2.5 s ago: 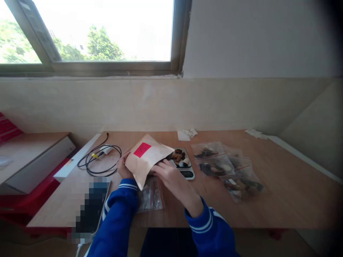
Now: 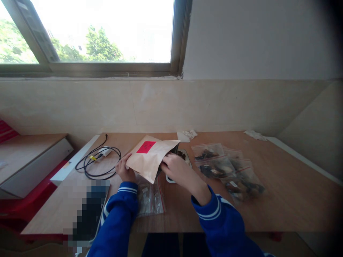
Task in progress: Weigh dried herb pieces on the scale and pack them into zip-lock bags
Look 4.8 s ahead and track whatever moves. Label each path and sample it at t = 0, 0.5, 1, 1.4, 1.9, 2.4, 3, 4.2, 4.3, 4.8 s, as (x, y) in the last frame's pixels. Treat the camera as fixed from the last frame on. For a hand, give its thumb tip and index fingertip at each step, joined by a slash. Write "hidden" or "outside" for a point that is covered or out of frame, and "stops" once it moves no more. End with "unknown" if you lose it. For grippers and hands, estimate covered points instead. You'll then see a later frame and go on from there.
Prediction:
brown paper pouch with red label: (150, 157) (150, 166) (150, 163) (147, 158) (141, 150) (143, 150) (140, 141) stops
clear zip-lock bag: (150, 196) (150, 196) (150, 196) (150, 196) (150, 196) (150, 196) (150, 196) (150, 189) (147, 190) (151, 190)
left hand: (130, 161)/(130, 155) (125, 162)/(128, 155) (128, 162)/(131, 154) (131, 162)/(130, 155) (126, 165)/(127, 157) (127, 166)/(128, 157) (136, 160)/(134, 161) (157, 190)/(156, 182) (160, 194)/(158, 184) (153, 187)/(154, 180)

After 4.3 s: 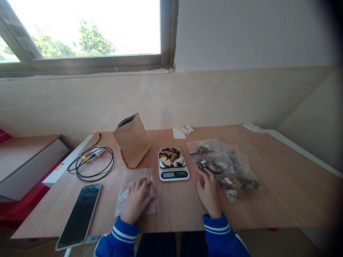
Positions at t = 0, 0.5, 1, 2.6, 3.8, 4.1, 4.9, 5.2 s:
clear zip-lock bag: (137, 191) (139, 192) (139, 190) (142, 166) stops
left hand: (152, 194)/(151, 184) (144, 187)/(146, 180) (147, 189)/(150, 183) (138, 165)/(137, 157) stops
right hand: (200, 179)/(197, 173) (198, 182)/(194, 178) (161, 193)/(157, 185) (177, 157)/(179, 156) (167, 166)/(165, 158) (168, 163)/(165, 158) (169, 157)/(166, 154) (171, 163)/(168, 161)

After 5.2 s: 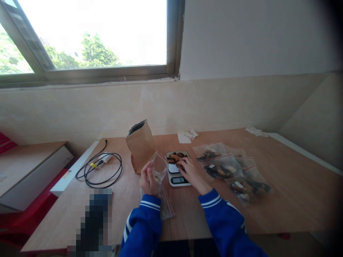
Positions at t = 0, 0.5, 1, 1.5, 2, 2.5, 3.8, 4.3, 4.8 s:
bunch of dried herb pieces: (176, 158) (174, 158) (173, 159) (173, 161) (167, 157) (159, 169) (159, 168) (159, 170) (157, 167)
right hand: (180, 167)/(177, 165) (178, 163)/(175, 163) (176, 159)/(172, 155) (171, 163)/(170, 159) (169, 161)/(165, 154) (166, 166)/(159, 158) (162, 166)/(156, 164) (161, 159)/(157, 154) (161, 153)/(154, 153)

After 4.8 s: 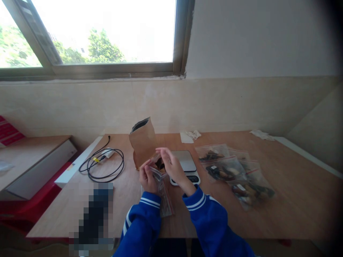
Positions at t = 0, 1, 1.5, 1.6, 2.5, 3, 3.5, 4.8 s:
clear zip-lock bag: (157, 168) (180, 179) (188, 189) (190, 191) stops
bunch of dried herb pieces: (159, 165) (182, 183) (188, 193) (190, 194) (189, 193) (190, 193) (188, 194) (188, 196)
right hand: (164, 151)/(157, 150) (197, 178)/(192, 174) (212, 181)/(203, 179) (215, 182)/(204, 179) (217, 184)/(209, 181) (217, 186)/(211, 182) (216, 186)/(210, 183) (207, 188)/(202, 184)

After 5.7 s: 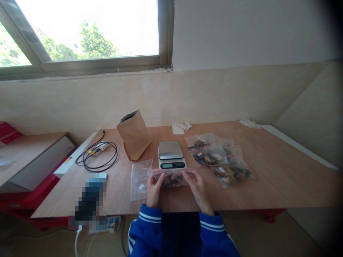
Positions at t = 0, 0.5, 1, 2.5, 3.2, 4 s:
right hand: (183, 173)/(182, 171) (184, 172)/(184, 171) (181, 176)/(179, 172) (176, 178)/(175, 175) (177, 176)/(176, 176) (176, 180)/(173, 175)

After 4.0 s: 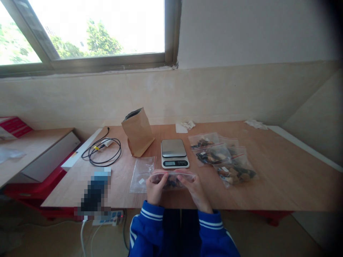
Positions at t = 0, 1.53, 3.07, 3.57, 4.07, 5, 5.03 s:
brown paper pouch with red label: (138, 133) (138, 133) (138, 133) (138, 133) (138, 132) (150, 150) (151, 151)
clear zip-lock bag: (172, 181) (174, 181) (175, 179) (195, 169) (211, 162) (204, 155) (204, 155)
bunch of dried herb pieces: (172, 183) (175, 184) (174, 182) (194, 172) (210, 165) (202, 158) (202, 158)
left hand: (167, 174)/(167, 174) (173, 175)/(173, 175) (153, 165)/(165, 166) (128, 158)/(118, 153) (140, 150)/(135, 146) (129, 151)/(124, 143) (130, 151)/(125, 143)
right hand: (178, 177)/(176, 173) (175, 174)/(174, 174) (196, 168)/(190, 175) unknown

